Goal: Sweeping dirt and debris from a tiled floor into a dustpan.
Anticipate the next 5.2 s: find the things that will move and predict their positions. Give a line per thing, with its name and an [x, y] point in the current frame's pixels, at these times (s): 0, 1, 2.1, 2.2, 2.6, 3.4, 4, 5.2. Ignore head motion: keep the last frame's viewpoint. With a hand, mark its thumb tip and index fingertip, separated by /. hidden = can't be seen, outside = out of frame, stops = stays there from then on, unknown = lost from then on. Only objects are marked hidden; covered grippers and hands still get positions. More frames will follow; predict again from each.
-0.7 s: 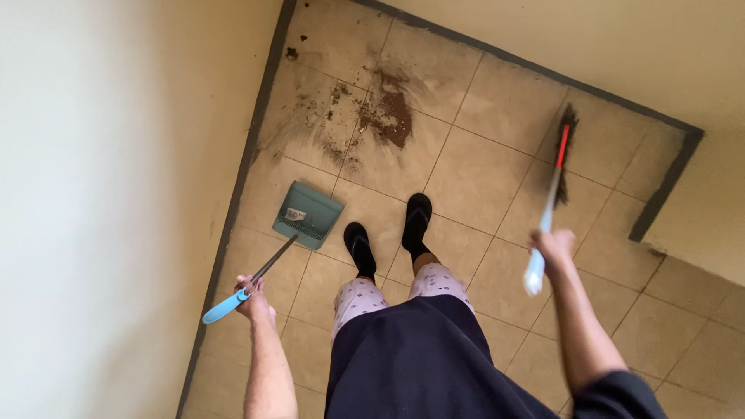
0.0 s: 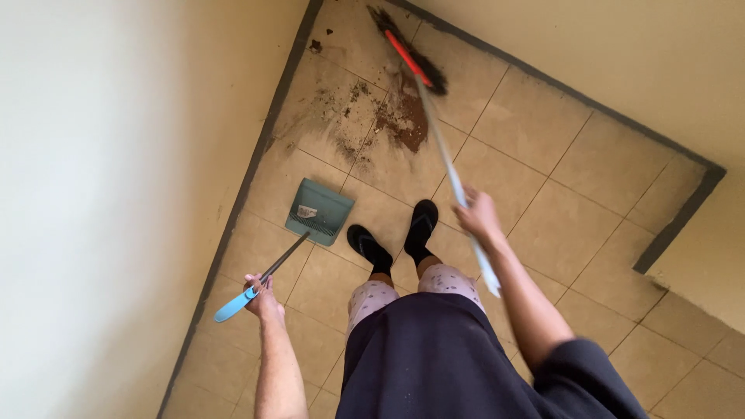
red and black broom with light blue handle: [439, 137] [444, 165] [408, 184] [431, 190] [370, 169] [361, 126] [352, 94] [337, 132]
teal dustpan with long blue-grip handle: [310, 230] [290, 231] [279, 224] [277, 225] [278, 222] [281, 212] [277, 211] [245, 217]
pile of brown dirt and debris: [390, 116] [390, 116] [390, 116] [390, 116] [390, 116] [349, 106] [349, 104] [319, 119]
left hand: [244, 274]/[255, 275] [243, 263]/[256, 264] [242, 254]/[257, 255] [242, 254]/[257, 254] [255, 254]/[260, 254] [258, 265]/[253, 262] [252, 265]/[251, 262] [233, 259]/[231, 257]
right hand: [455, 207]/[459, 188] [466, 251]/[475, 229] [429, 270]/[436, 250] [438, 265]/[445, 249] [384, 219]/[384, 220] [389, 192]/[393, 183] [379, 153]/[386, 143] [372, 191]/[376, 181]

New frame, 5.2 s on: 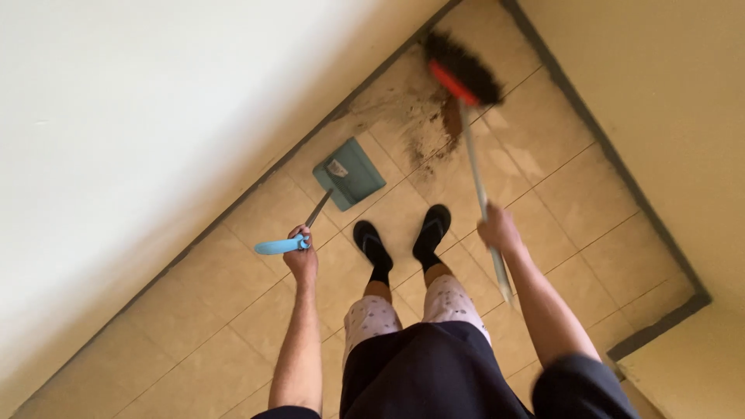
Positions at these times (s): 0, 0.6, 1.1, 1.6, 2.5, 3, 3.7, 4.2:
red and black broom with light blue handle: [471, 145] [489, 137] [481, 189] [484, 185] [513, 243] [434, 241] [428, 207] [463, 177]
teal dustpan with long blue-grip handle: [334, 189] [332, 191] [333, 192] [328, 188] [330, 189] [335, 186] [311, 174] [313, 165]
pile of brown dirt and debris: [440, 119] [440, 114] [427, 125] [418, 130] [418, 130] [418, 130] [397, 125] [391, 116]
left hand: [306, 229]/[303, 225] [310, 223]/[307, 220] [310, 220]/[309, 218] [309, 215]/[309, 212] [313, 210]/[312, 205] [310, 205]/[310, 202] [294, 189]/[293, 190] [303, 183]/[302, 181]
right hand: [484, 217]/[487, 208] [490, 207]/[499, 192] [507, 287]/[517, 265] [477, 252]/[479, 250] [512, 333]/[525, 313] [423, 285]/[419, 286] [430, 276]/[432, 263] [445, 242]/[451, 237]

